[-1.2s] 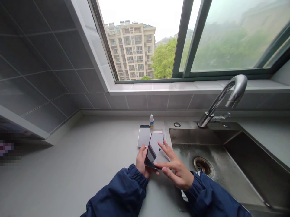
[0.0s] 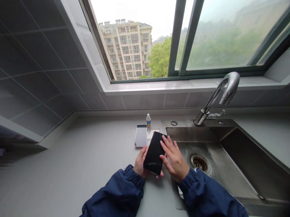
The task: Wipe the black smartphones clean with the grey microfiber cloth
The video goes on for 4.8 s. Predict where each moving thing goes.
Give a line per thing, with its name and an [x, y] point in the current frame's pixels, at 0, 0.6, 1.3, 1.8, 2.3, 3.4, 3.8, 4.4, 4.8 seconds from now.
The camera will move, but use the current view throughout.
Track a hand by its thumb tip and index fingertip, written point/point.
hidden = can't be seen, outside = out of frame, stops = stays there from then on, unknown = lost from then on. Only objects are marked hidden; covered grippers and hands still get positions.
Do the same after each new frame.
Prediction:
grey microfiber cloth: hidden hidden [161, 149] [153, 155] [154, 154] [154, 156] [161, 145] [164, 142] [156, 154]
left hand: [146, 145]/[160, 144] [145, 144]/[158, 144] [148, 145]/[163, 150] [143, 144]/[157, 144] [142, 145]/[159, 145] [148, 147]/[159, 149] [152, 150]/[158, 145] [158, 155]/[162, 147] [143, 144]/[157, 143]
right hand: [163, 156]/[161, 141] [161, 166]/[156, 148] [169, 158]/[162, 153] [154, 176]/[149, 157] [154, 173]/[150, 154] [156, 171]/[149, 158] [160, 159]/[158, 144] [163, 155]/[162, 140] [158, 166]/[152, 155]

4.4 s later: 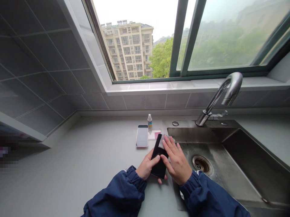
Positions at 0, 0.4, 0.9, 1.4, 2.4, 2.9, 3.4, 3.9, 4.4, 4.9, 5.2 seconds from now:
black smartphone: [160, 156] [155, 153] [156, 153] [162, 157] [159, 152] [163, 160] [156, 152] [155, 152] [158, 157] [155, 153] [156, 153]
grey microfiber cloth: [165, 142] [158, 154] [155, 159] [166, 142] [154, 161] [166, 143] [153, 165] [158, 157] [168, 142] [156, 161] [156, 160]
left hand: [159, 155]/[163, 147] [144, 144]/[159, 144] [142, 144]/[158, 144] [151, 150]/[164, 148] [143, 145]/[159, 145] [151, 152]/[164, 148] [141, 144]/[159, 144] [142, 144]/[158, 143] [147, 145]/[164, 146] [145, 144]/[160, 145] [145, 144]/[160, 145]
right hand: [164, 155]/[163, 141] [160, 166]/[153, 155] [156, 175]/[150, 160] [161, 159]/[162, 141] [155, 177]/[148, 162] [163, 159]/[162, 142] [156, 186]/[148, 168] [160, 171]/[154, 160] [166, 154]/[165, 139] [160, 180]/[152, 164] [160, 177]/[153, 162]

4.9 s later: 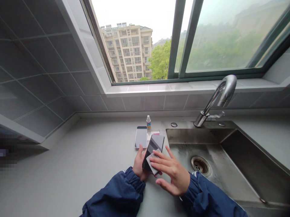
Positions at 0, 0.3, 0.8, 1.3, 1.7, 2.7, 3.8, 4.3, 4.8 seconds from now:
black smartphone: [154, 154] [154, 154] [156, 157] [153, 153] [156, 157] [157, 157] [159, 160] [160, 160] [155, 153]
grey microfiber cloth: [154, 162] [154, 161] [166, 143] [151, 168] [162, 147] [159, 152] [161, 149] [160, 149] [151, 166]
right hand: [158, 181]/[150, 165] [158, 178]/[151, 163] [164, 155]/[161, 142] [154, 192]/[147, 172] [163, 158]/[159, 147] [159, 165]/[154, 152] [159, 163]/[156, 148] [159, 163]/[156, 148] [149, 189]/[144, 167]

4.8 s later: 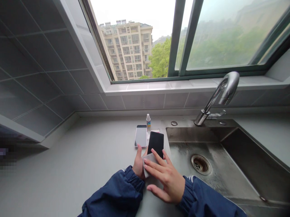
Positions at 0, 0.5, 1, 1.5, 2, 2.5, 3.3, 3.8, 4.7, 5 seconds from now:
black smartphone: [155, 152] [154, 151] [158, 153] [161, 159] [160, 158] [155, 154] [157, 158] [156, 157] stops
grey microfiber cloth: [150, 165] [150, 168] [155, 154] [164, 144] [158, 150] [153, 162] [167, 142] [157, 152] [165, 141] [162, 147]
left hand: [140, 145]/[157, 144] [139, 144]/[157, 143] [142, 147]/[160, 146] [151, 153]/[162, 148] [147, 149]/[161, 147] [142, 144]/[158, 144] [144, 145]/[161, 144] [143, 145]/[159, 144] [141, 145]/[161, 146] [141, 145]/[159, 145]
right hand: [149, 188]/[144, 166] [152, 188]/[144, 171] [156, 170]/[150, 153] [160, 159]/[161, 142] [156, 167]/[154, 150] [153, 179]/[147, 163] [165, 152]/[163, 140] [162, 164]/[153, 153] [165, 153]/[163, 140] [161, 158]/[158, 146]

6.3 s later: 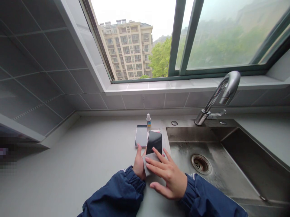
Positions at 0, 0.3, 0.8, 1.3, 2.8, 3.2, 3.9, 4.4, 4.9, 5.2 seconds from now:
black smartphone: [154, 151] [155, 152] [154, 151] [155, 151] [157, 156] [152, 151] [155, 153] [161, 159] stops
grey microfiber cloth: [151, 164] [158, 148] [150, 164] [156, 159] [167, 141] [162, 145] [162, 147] [167, 141] [163, 144] [159, 149]
left hand: [140, 144]/[158, 146] [142, 145]/[158, 144] [141, 144]/[160, 147] [143, 145]/[159, 144] [145, 146]/[162, 144] [140, 145]/[158, 144] [142, 146]/[160, 144] [152, 155]/[165, 153] [156, 157]/[165, 150] [150, 153]/[165, 152]
right hand: [152, 184]/[146, 166] [157, 164]/[154, 148] [150, 186]/[145, 164] [157, 171]/[152, 161] [165, 152]/[164, 138] [163, 158]/[158, 145] [163, 160]/[158, 147] [165, 154]/[165, 138] [161, 160]/[159, 144] [159, 164]/[154, 149]

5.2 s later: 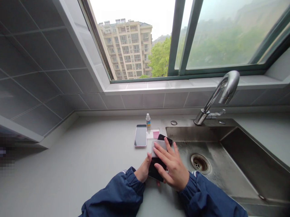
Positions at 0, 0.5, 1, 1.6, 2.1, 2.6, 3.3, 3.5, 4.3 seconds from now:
black smartphone: [160, 158] [158, 154] [156, 152] [151, 149] [150, 149] [155, 155] [153, 152] [150, 150] [159, 160]
grey microfiber cloth: [158, 149] [155, 155] [152, 164] [150, 166] [156, 161] [162, 147] [156, 154] [153, 163] [167, 141]
left hand: [149, 152]/[164, 152] [144, 149]/[161, 148] [142, 148]/[163, 152] [138, 144]/[154, 141] [137, 145]/[152, 140] [143, 149]/[158, 144] [141, 147]/[154, 142] [139, 146]/[152, 140] [150, 157]/[163, 150]
right hand: [158, 164]/[154, 149] [157, 168]/[149, 156] [153, 178]/[145, 165] [154, 178]/[145, 170] [160, 168]/[153, 165] [164, 158]/[158, 147] [159, 168]/[151, 155] [157, 177]/[149, 167] [165, 154]/[164, 139]

